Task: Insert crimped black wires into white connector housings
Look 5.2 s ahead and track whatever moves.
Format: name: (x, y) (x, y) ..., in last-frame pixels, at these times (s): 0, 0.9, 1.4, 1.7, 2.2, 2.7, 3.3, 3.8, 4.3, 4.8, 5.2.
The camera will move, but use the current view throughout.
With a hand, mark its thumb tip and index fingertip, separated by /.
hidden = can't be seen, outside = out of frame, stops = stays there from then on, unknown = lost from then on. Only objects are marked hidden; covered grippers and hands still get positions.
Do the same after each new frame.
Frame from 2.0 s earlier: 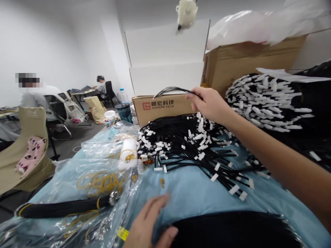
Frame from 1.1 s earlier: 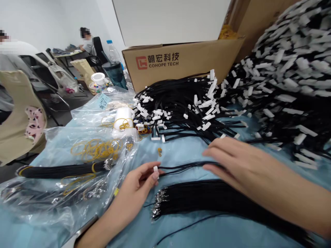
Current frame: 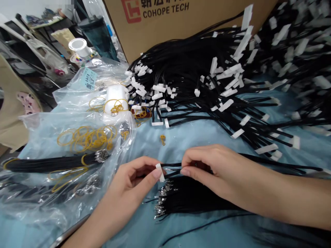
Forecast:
black wire harness with white connectors: (246, 157) (239, 156) (240, 155) (240, 156) (238, 158) (240, 157) (237, 158) stops
left hand: (165, 169)/(166, 173) (167, 172)/(171, 170) (168, 173)/(170, 164) (169, 175)/(172, 172) (170, 177)/(171, 177) (171, 178)/(171, 177) (172, 179)/(173, 180) (171, 180)/(174, 178) (172, 182)/(173, 183) (172, 183)/(174, 177) (172, 187)/(171, 188)
right hand: (182, 169)/(191, 180) (184, 174)/(195, 190) (184, 171)/(194, 186) (184, 176)/(193, 189) (186, 177)/(197, 191) (189, 182)/(198, 198) (186, 179)/(198, 191) (185, 181)/(194, 192) (187, 192)/(195, 201) (180, 186)/(190, 197) (178, 179)/(185, 193)

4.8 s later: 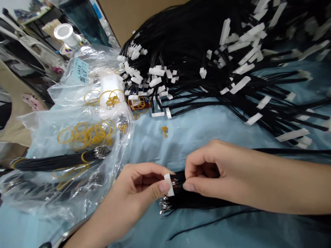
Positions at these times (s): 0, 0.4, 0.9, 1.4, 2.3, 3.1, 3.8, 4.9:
black wire harness with white connectors: (256, 150) (255, 151) (252, 148) (248, 149) (249, 150) (256, 150) (259, 149) (261, 148)
left hand: (176, 179)/(178, 173) (176, 185)/(176, 185) (180, 191)/(179, 189) (178, 177)/(181, 172) (176, 178)/(179, 170) (174, 178)/(176, 172) (170, 170)/(173, 168) (169, 168)/(174, 162)
right hand: (186, 183)/(198, 194) (183, 176)/(191, 190) (187, 189)/(185, 199) (187, 173)/(189, 186) (187, 176)/(189, 187) (187, 179)/(188, 191) (201, 191)/(192, 192) (193, 166)/(201, 178)

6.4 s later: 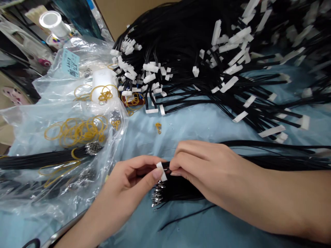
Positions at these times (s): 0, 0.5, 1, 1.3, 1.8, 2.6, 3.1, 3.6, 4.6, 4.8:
left hand: (167, 167)/(172, 160) (164, 164)/(168, 158) (158, 158)/(160, 156) (158, 159)/(162, 157) (161, 162)/(164, 154) (163, 163)/(165, 156) (163, 164)/(168, 156) (165, 164)/(170, 158) stops
right hand: (183, 170)/(178, 179) (182, 177)/(174, 184) (194, 176)/(184, 184) (185, 170)/(186, 179) (181, 163)/(187, 176) (183, 175)/(188, 185) (187, 171)/(190, 179) (184, 170)/(187, 181) (177, 170)/(175, 174) (177, 166)/(173, 174)

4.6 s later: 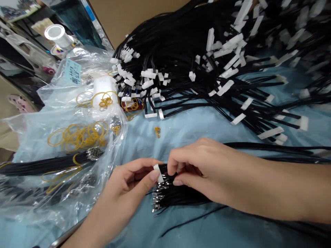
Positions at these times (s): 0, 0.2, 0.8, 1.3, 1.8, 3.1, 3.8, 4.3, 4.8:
black wire harness with white connectors: (239, 145) (240, 145) (242, 145) (235, 145) (235, 145) (235, 146) (247, 150) (221, 129) (219, 129)
left hand: (164, 170)/(170, 164) (164, 169)/(170, 163) (166, 174)/(174, 168) (158, 163)/(161, 163) (156, 164)/(160, 164) (161, 167)/(164, 166) (160, 170)/(163, 165) (118, 167)/(109, 164) (150, 166)/(153, 156)
right hand: (177, 174)/(175, 179) (177, 170)/(173, 178) (175, 173)/(169, 188) (206, 180)/(194, 187) (214, 184)/(191, 184) (196, 186)/(179, 185) (175, 176)/(170, 166) (243, 137)/(219, 118) (199, 184)/(199, 177)

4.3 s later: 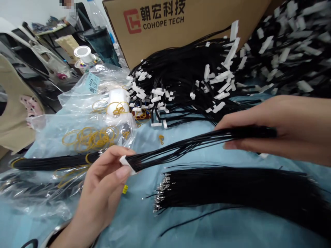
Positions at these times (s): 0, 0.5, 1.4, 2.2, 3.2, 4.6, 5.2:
black wire harness with white connectors: (212, 138) (214, 139) (212, 139) (213, 140) (214, 145) (214, 143) (215, 138)
left hand: (136, 161)/(129, 158) (155, 167)/(158, 159) (156, 164)/(160, 161) (164, 166)/(167, 165) (165, 168)/(167, 166) stops
right hand: (227, 144)/(214, 131) (196, 185)/(196, 179) (183, 169)/(183, 176) (181, 166)/(188, 180) (181, 172)/(192, 190) (177, 173)/(182, 182) (182, 174)/(188, 183)

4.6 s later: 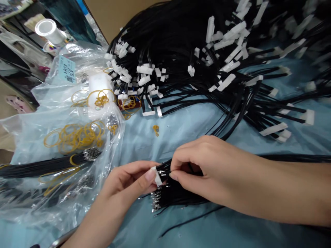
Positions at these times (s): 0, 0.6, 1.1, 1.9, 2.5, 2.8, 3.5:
left hand: (160, 169)/(163, 159) (158, 169)/(162, 162) (157, 170)/(160, 164) (159, 170)/(162, 166) (161, 171)/(165, 165) stops
right hand: (174, 172)/(182, 182) (180, 174)/(188, 184) (175, 171)/(182, 182) (177, 172)/(178, 181) (173, 168)/(175, 178) (183, 170)/(182, 181) (178, 171)/(181, 184)

